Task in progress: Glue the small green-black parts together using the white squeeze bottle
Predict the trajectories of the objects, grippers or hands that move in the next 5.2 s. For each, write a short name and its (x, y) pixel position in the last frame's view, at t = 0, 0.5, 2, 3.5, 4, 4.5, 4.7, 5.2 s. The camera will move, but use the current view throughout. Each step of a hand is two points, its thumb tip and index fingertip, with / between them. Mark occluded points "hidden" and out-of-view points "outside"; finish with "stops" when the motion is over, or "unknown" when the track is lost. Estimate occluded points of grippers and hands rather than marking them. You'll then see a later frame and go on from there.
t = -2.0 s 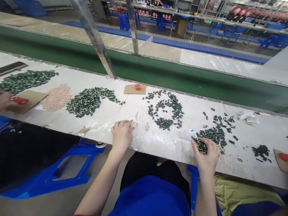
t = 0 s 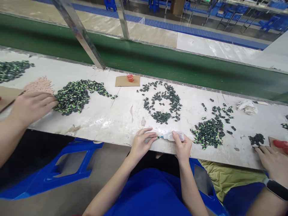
white squeeze bottle with blue tip: (175, 137) (175, 137) (183, 126) stops
small green-black part: (158, 137) (158, 137) (158, 136) (161, 139) (161, 141) (166, 144) (166, 147) (165, 143)
left hand: (155, 137)/(157, 135) (156, 137)/(157, 135) (152, 118)/(155, 118) (157, 137)/(161, 138) (157, 139)/(163, 140) (160, 142)/(167, 144) (159, 145)/(167, 146) (158, 142)/(165, 143)
right hand: (173, 132)/(173, 138) (175, 132)/(174, 139) (178, 127)/(189, 123) (164, 139)/(163, 139) (164, 142)/(166, 138) (166, 147)/(170, 140) (164, 149)/(170, 142) (165, 145)/(167, 140)

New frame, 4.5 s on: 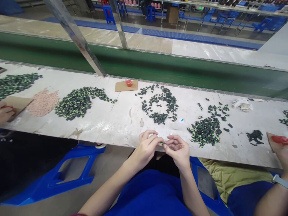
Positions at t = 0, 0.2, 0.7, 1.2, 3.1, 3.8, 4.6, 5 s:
pile of green-black parts: (74, 104) (74, 104) (74, 104) (74, 104) (74, 104) (84, 94) (116, 114) (132, 122)
left hand: (156, 141)/(164, 142) (156, 143)/(163, 143) (155, 141)/(163, 141) (156, 144)/(164, 146) (90, 122)/(91, 120) (83, 96)/(78, 95) (102, 104)/(110, 103) (119, 105)/(128, 108)
right hand: (162, 144)/(166, 138) (161, 147)/(166, 140) (162, 144)/(164, 139) (163, 149)/(163, 143) (159, 120)/(152, 107) (87, 88)/(91, 80) (108, 102)/(106, 105) (126, 106)/(123, 108)

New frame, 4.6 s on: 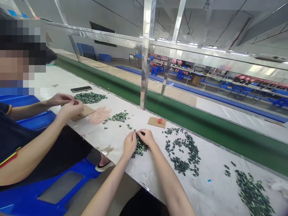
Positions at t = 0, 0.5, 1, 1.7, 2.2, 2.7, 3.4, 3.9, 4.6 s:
white squeeze bottle with blue tip: (201, 184) (201, 184) (201, 184) (199, 186) (210, 197) (205, 199) (200, 196) stops
pile of green-black parts: (140, 146) (150, 160) (155, 166) (154, 162) stops
left hand: (134, 133)/(137, 134) (146, 139)/(150, 143) (151, 141)/(154, 145) (161, 147)/(163, 147) (174, 185)/(180, 189) (176, 184)/(179, 184) stops
right hand: (137, 132)/(134, 134) (150, 142)/(146, 142) (161, 153)/(156, 146) (193, 182)/(197, 178) (215, 199)/(208, 194) (207, 195)/(202, 203) (201, 191)/(197, 198) (201, 190)/(198, 201) (202, 191)/(199, 203)

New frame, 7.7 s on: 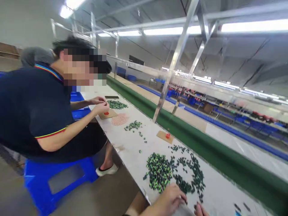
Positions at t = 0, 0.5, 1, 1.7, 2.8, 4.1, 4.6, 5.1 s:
white squeeze bottle with blue tip: hidden (226, 211) (226, 211) (226, 211) (226, 211) (206, 213) (193, 214) (189, 214)
small green-black part: hidden (185, 205) (183, 205) (182, 207) outside hidden hidden hidden
left hand: (185, 199)/(186, 201) (184, 204)/(186, 205) (179, 204)/(185, 203) (179, 208)/(185, 205) (176, 212)/outside (165, 207)/(169, 207) (163, 205)/(164, 207) (162, 206)/(163, 206)

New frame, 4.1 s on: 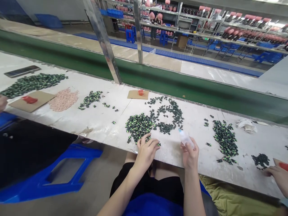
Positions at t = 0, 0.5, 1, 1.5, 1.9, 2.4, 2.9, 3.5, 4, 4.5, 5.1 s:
white squeeze bottle with blue tip: (186, 139) (176, 144) (174, 144) (173, 143) (175, 144) (174, 143) (189, 137) (189, 133) stops
small green-black part: (159, 145) (158, 146) (158, 146) (158, 146) (158, 146) (158, 146) (158, 146) (158, 148) (154, 149) (156, 142) (160, 145)
left hand: (157, 146)/(160, 144) (155, 146)/(156, 146) (155, 146)/(156, 146) (155, 147)/(156, 146) (155, 146)/(156, 146) (155, 145)/(155, 146) (155, 147)/(157, 146) (154, 147)/(156, 147) (152, 149)/(153, 148) (155, 144)/(154, 142) (156, 146)/(157, 142)
right hand: (185, 140)/(184, 139) (174, 141)/(174, 144) (172, 141)/(171, 145) (172, 141)/(172, 146) (173, 140)/(173, 145) (173, 140)/(173, 147) (184, 140)/(191, 142) (186, 134)/(205, 133) (168, 132)/(167, 133) (161, 148)/(161, 152) (162, 145)/(160, 145)

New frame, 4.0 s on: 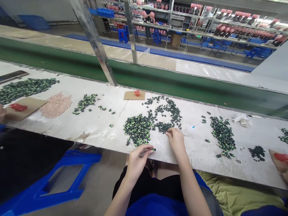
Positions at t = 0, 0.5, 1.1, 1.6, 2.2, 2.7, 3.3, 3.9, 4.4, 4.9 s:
white squeeze bottle with blue tip: (188, 131) (188, 131) (188, 131) (188, 131) (188, 131) (188, 131) (188, 131) (183, 138) (176, 145) (174, 144)
small green-black part: (154, 149) (156, 142) (160, 146) (160, 148) (159, 147) (160, 149) hidden hidden hidden hidden
left hand: (152, 150)/(153, 149) (154, 144)/(153, 142) (156, 146)/(157, 142) (154, 147)/(160, 145) (155, 146)/(158, 144) (157, 147)/(161, 146) (153, 131)/(157, 131) (156, 147)/(159, 148) (154, 147)/(157, 145) (154, 148)/(157, 147)
right hand: (167, 131)/(166, 132) (161, 148)/(161, 152) (161, 145)/(160, 146) (160, 148)/(160, 146) (159, 149)/(161, 146) (160, 149)/(161, 147) (189, 135)/(199, 132) (178, 140)/(181, 139) (172, 141)/(173, 146) (171, 141)/(172, 146)

